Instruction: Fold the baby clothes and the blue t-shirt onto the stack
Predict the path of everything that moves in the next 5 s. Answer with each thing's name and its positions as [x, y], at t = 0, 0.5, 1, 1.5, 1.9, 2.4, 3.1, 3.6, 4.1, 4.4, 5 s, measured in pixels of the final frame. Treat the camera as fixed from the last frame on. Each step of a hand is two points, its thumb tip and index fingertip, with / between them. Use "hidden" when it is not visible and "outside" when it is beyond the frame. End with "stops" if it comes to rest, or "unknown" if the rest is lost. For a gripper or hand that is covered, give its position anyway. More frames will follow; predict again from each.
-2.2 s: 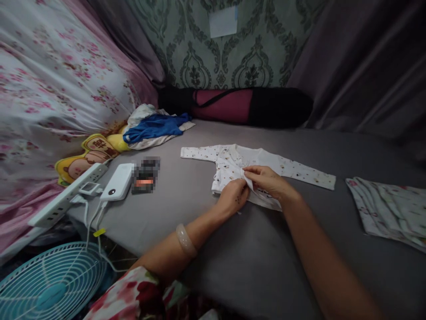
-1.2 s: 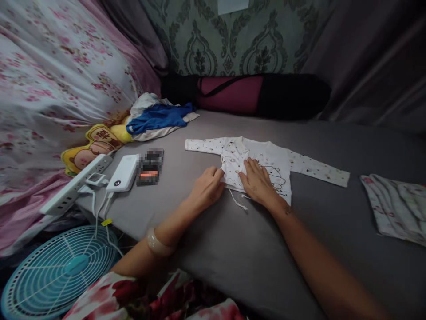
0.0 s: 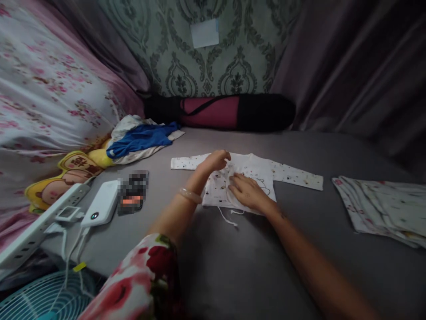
left hand: [224, 163]/[230, 162] [227, 163]/[231, 161] [229, 161]/[231, 160] [233, 158]/[232, 159] [233, 165]/[234, 159] [243, 164]/[242, 160] [206, 173]/[207, 173] [193, 180]/[195, 182] [189, 178]/[190, 183] [205, 188]/[202, 196] [206, 196]/[203, 201]
right hand: [232, 185]/[230, 180] [231, 169]/[235, 167] [237, 166]/[236, 166] [232, 170]/[229, 169] [231, 180]/[226, 180] [262, 170]/[258, 164] [251, 190]/[251, 181] [201, 222]/[204, 226] [199, 175]/[200, 181] [246, 173]/[247, 177] [210, 179]/[212, 168]

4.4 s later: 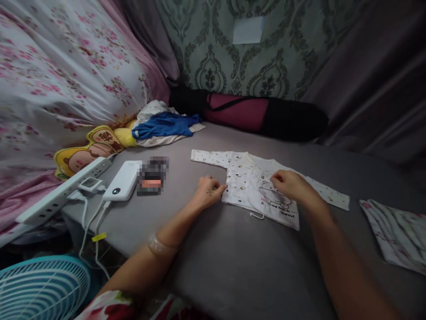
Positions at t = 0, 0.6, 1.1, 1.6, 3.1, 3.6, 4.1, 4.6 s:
left hand: [226, 185]/[221, 193] [225, 193]/[221, 198] [222, 198]/[217, 200] [240, 195]/[238, 195] [267, 181]/[271, 175] [271, 183]/[268, 173] [270, 188]/[261, 174] [269, 188]/[261, 174]
right hand: [271, 177]/[271, 182] [230, 176]/[232, 166] [227, 179]/[230, 166] [268, 182]/[267, 172] [269, 191]/[269, 179] [268, 235]/[260, 211] [276, 162]/[273, 164] [278, 161]/[276, 161]

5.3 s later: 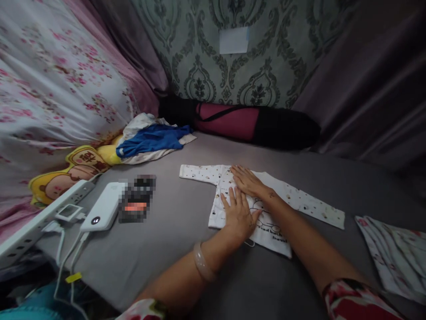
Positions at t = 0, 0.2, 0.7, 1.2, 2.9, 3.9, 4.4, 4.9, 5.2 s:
left hand: [261, 209]/[243, 191] [261, 211]/[242, 191] [263, 213]/[251, 195] [248, 214]/[239, 194] [288, 204]/[287, 187] [262, 177]/[258, 175] [252, 181]/[253, 172] [247, 181]/[249, 175] [246, 182]/[248, 176]
right hand: [235, 177]/[231, 169] [235, 178]/[230, 169] [265, 207]/[264, 192] [255, 221]/[254, 202] [345, 203]/[345, 202] [284, 178]/[280, 172] [311, 177]/[302, 174] [268, 188]/[274, 179] [269, 189]/[277, 181]

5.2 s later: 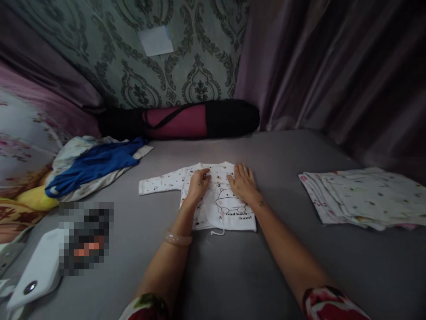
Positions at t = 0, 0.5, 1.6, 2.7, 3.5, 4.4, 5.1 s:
white patterned baby shirt: [217, 196] [218, 195] [214, 194] [212, 192] [203, 200] [215, 196] [217, 195]
left hand: [209, 177]/[210, 170] [209, 178]/[211, 174] [164, 175]/[165, 178] [141, 171]/[143, 177] [186, 154]/[188, 161] [189, 182]/[193, 169] [200, 174]/[199, 166]
right hand: [229, 175]/[236, 166] [229, 175]/[237, 165] [203, 184]/[206, 172] [179, 180]/[183, 170] [209, 164]/[203, 167] unknown

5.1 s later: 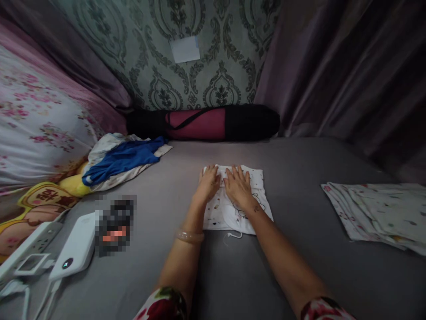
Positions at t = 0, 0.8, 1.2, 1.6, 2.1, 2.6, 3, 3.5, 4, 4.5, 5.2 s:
white patterned baby shirt: [235, 198] [235, 200] [235, 200] [235, 200] [234, 197] [234, 201] [235, 203] [233, 198] [234, 182] stops
left hand: [218, 175]/[217, 167] [220, 180]/[217, 170] [221, 182]/[217, 172] [231, 173]/[226, 165] [218, 180]/[214, 171] [206, 219]/[199, 203] [203, 228]/[205, 217] [200, 212]/[203, 209] [206, 174]/[208, 172] [208, 169]/[207, 170] [208, 168]/[205, 169]
right hand: [227, 178]/[228, 169] [238, 183]/[237, 173] [241, 183]/[239, 174] [233, 173]/[234, 164] [253, 178]/[251, 168] [267, 224]/[265, 211] [274, 235]/[264, 227] [271, 216]/[266, 213] [261, 177]/[259, 173] [259, 171]/[259, 170] [260, 170]/[260, 170]

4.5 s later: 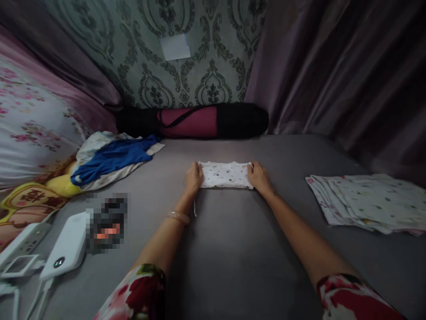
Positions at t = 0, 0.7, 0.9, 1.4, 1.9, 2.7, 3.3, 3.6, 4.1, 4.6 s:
left hand: [200, 166]/[200, 167] [201, 165]/[198, 166] [216, 171]/[215, 168] [219, 177]/[215, 167] [219, 176]/[214, 167] [193, 193]/[190, 193] [202, 165]/[204, 157] [220, 173]/[219, 165] [217, 173]/[211, 165] [210, 173]/[203, 166]
right hand: [249, 166]/[250, 166] [250, 165]/[250, 166] [229, 175]/[226, 166] [221, 181]/[218, 169] [229, 173]/[232, 164] [243, 165]/[243, 160] [231, 170]/[232, 162] [222, 177]/[220, 167] [227, 175]/[230, 165] [238, 174]/[242, 165]

